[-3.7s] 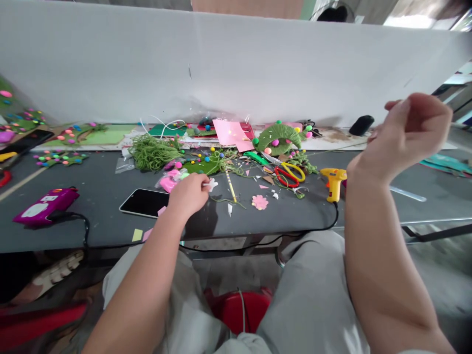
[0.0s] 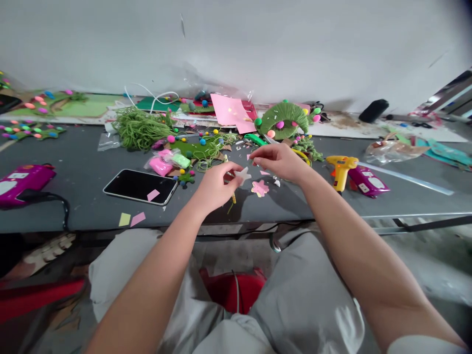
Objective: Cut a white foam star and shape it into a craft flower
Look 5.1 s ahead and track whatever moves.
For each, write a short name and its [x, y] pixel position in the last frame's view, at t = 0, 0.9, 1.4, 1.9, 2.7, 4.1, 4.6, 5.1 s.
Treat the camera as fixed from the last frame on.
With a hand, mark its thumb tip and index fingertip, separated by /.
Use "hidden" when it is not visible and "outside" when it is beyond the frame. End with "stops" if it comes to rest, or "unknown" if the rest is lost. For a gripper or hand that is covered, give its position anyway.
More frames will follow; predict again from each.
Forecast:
white foam star: [242, 175] [238, 162] [238, 160] [233, 158] [232, 157] [233, 160] [231, 159] [229, 157]
green yarn strand: [249, 165] [244, 161] [244, 157] [239, 157] [238, 157] [239, 159] [235, 161] [235, 162]
left hand: [243, 179]/[243, 173] [238, 167]/[241, 161] [241, 162]/[243, 159] [242, 158]/[241, 153] [238, 157]/[230, 144] [241, 156]/[236, 154] [236, 154]/[233, 152] [233, 151]/[232, 146]
right hand: [254, 161]/[249, 160] [257, 171]/[250, 167] [244, 159]/[245, 164] [241, 164]/[240, 165] [241, 165]/[243, 167] [237, 161]/[241, 167] [236, 164]/[237, 168] [237, 164]/[236, 167]

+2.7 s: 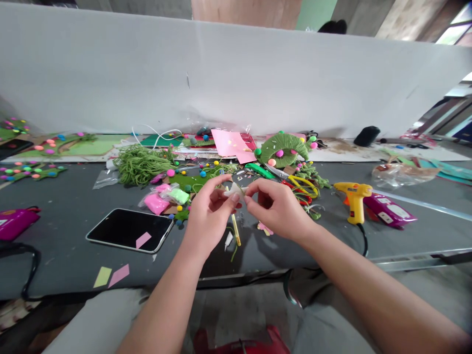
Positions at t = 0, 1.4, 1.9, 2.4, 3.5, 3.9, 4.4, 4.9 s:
white foam star: [235, 193] [236, 196] [233, 195] [231, 193] [241, 211] [236, 206] [234, 200] [245, 215]
green yarn strand: [242, 192] [242, 194] [238, 196] [238, 198] [244, 204] [242, 201] [239, 197] [247, 202]
left hand: [242, 193]/[232, 178] [245, 192]/[239, 189] [239, 190]/[236, 187] [236, 187]/[234, 180] [251, 209]/[245, 202] [248, 201]/[237, 198] [239, 193]/[230, 190] [255, 209]/[247, 203]
right hand: [246, 201]/[248, 203] [240, 197]/[246, 202] [240, 201]/[241, 203] [240, 201]/[240, 204] [248, 203]/[251, 208] [243, 206]/[242, 210] [248, 203]/[243, 206] [251, 200]/[250, 203]

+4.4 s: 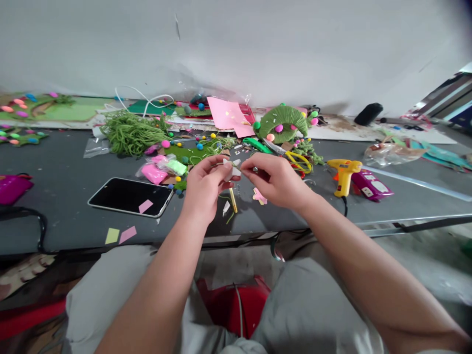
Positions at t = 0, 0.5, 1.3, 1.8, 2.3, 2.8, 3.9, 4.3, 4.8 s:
white foam star: [232, 170] [243, 184] [234, 171] [239, 173] [243, 193] [237, 174] [243, 189] [233, 172] [245, 183]
green yarn strand: [237, 168] [245, 174] [237, 167] [241, 170] [246, 187] [240, 171] [245, 184] [237, 168] [249, 179]
left hand: [238, 163]/[229, 160] [252, 179]/[245, 174] [238, 164]/[228, 160] [244, 168]/[235, 163] [252, 190]/[246, 187] [243, 168]/[233, 165] [247, 182]/[242, 178] [240, 166]/[231, 162] [251, 178]/[245, 172]
right hand: [246, 173]/[241, 176] [249, 171]/[247, 175] [248, 173]/[239, 177] [246, 177]/[242, 180] [252, 185]/[250, 189] [253, 179]/[244, 184] [251, 184]/[246, 188] [252, 177]/[240, 180] [250, 179]/[245, 182]

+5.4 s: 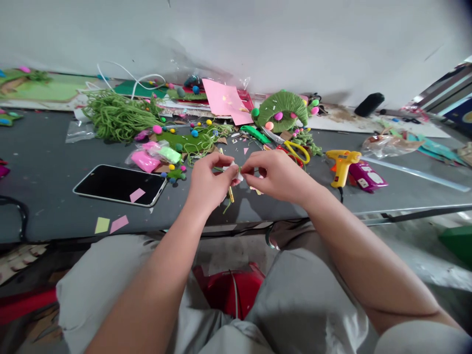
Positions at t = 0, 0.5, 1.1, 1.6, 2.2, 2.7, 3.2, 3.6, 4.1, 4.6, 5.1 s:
white foam star: [237, 174] [235, 163] [246, 182] [230, 159] [245, 181] [239, 171] [227, 152] [237, 158] [244, 178] [236, 164] [234, 153]
green yarn strand: [241, 172] [240, 160] [250, 180] [235, 156] [249, 180] [243, 170] [233, 151] [242, 157] [248, 179] [240, 163] [240, 151]
left hand: [244, 166]/[236, 164] [243, 156]/[233, 152] [248, 179]/[250, 173] [238, 158]/[229, 150] [247, 176]/[249, 174] [243, 168]/[240, 163] [232, 149]/[225, 143] [241, 157]/[234, 152] [247, 174]/[245, 174] [242, 160]/[235, 159] [237, 152]/[227, 147]
right hand: [248, 175]/[243, 180] [250, 169]/[242, 175] [254, 174]/[249, 177] [249, 166]/[240, 171] [253, 172]/[246, 175] [249, 171]/[244, 175] [245, 161]/[236, 163] [247, 162]/[242, 164] [250, 169]/[250, 173] [245, 166]/[242, 170] [248, 160]/[241, 163]

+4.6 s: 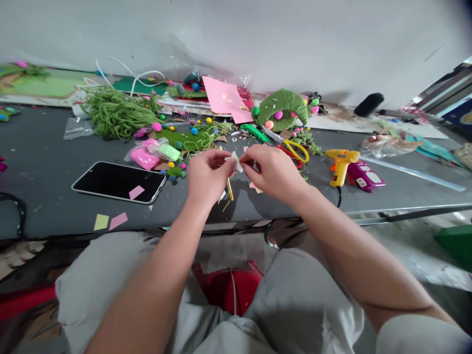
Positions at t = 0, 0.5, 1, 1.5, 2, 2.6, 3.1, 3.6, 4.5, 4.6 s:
white foam star: [235, 162] [234, 151] [241, 173] [235, 158] [240, 158] [244, 171] [234, 152] [248, 171] [241, 159] [243, 163]
green yarn strand: [240, 161] [240, 149] [246, 172] [240, 158] [244, 156] [247, 170] [240, 150] [252, 171] [246, 159] [249, 163]
left hand: [241, 159]/[234, 157] [237, 150]/[227, 145] [244, 170]/[241, 169] [240, 155]/[233, 154] [245, 156]/[235, 151] [246, 167]/[242, 166] [240, 149]/[230, 146] [250, 170]/[247, 167] [246, 157]/[235, 153] [250, 162]/[239, 157]
right hand: [245, 165]/[242, 168] [248, 158]/[241, 161] [255, 165]/[250, 168] [250, 166]/[242, 169] [249, 161]/[244, 163] [252, 167]/[248, 171] [254, 159]/[242, 162] [258, 164]/[253, 167] [252, 169]/[251, 173] [254, 169]/[252, 172]

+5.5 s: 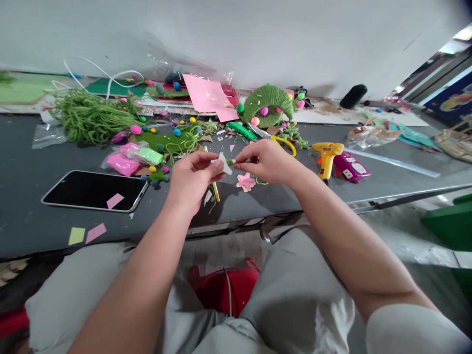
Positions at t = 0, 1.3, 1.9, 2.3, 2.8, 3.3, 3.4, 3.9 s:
green yarn strand: [230, 162] [234, 169] [230, 162] [227, 153] [230, 163] [230, 164] [230, 164] [234, 162]
left hand: [229, 162]/[218, 158] [235, 169]/[226, 165] [229, 162]/[223, 162] [226, 155]/[213, 154] [230, 162]/[218, 158] [231, 166]/[226, 161] [228, 167]/[227, 161] [235, 162]/[230, 163]

